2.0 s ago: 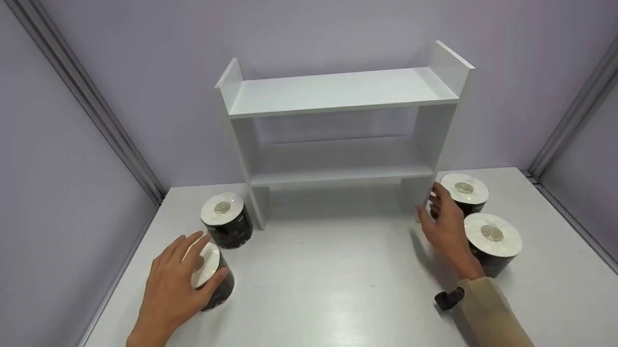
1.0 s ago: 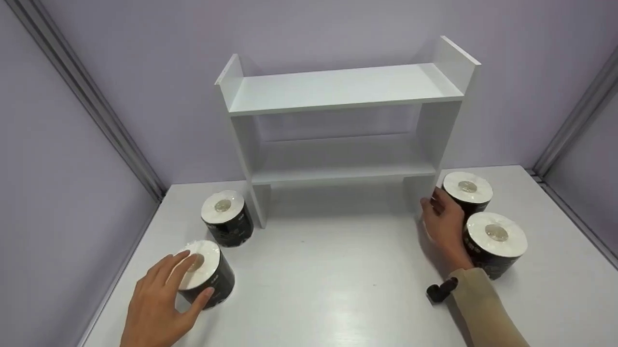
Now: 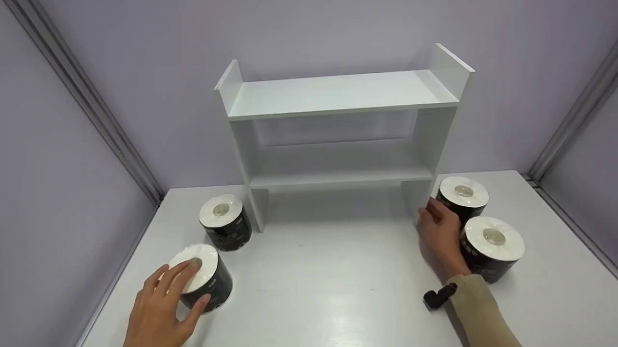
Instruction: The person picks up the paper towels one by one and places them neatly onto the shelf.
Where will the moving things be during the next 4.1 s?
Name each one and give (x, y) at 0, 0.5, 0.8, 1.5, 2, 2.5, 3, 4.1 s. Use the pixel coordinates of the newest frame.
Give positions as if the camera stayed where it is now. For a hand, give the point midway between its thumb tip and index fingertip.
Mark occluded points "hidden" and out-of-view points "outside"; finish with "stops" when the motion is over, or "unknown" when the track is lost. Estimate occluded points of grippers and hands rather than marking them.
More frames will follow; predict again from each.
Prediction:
paper roll in black wrapper: (202, 278) (202, 278) (202, 278) (202, 278) (202, 278) (201, 279) (204, 278) (221, 270)
left hand: (207, 276) (208, 276) (209, 275) (211, 274) (211, 278) (210, 278) (213, 278) (229, 273)

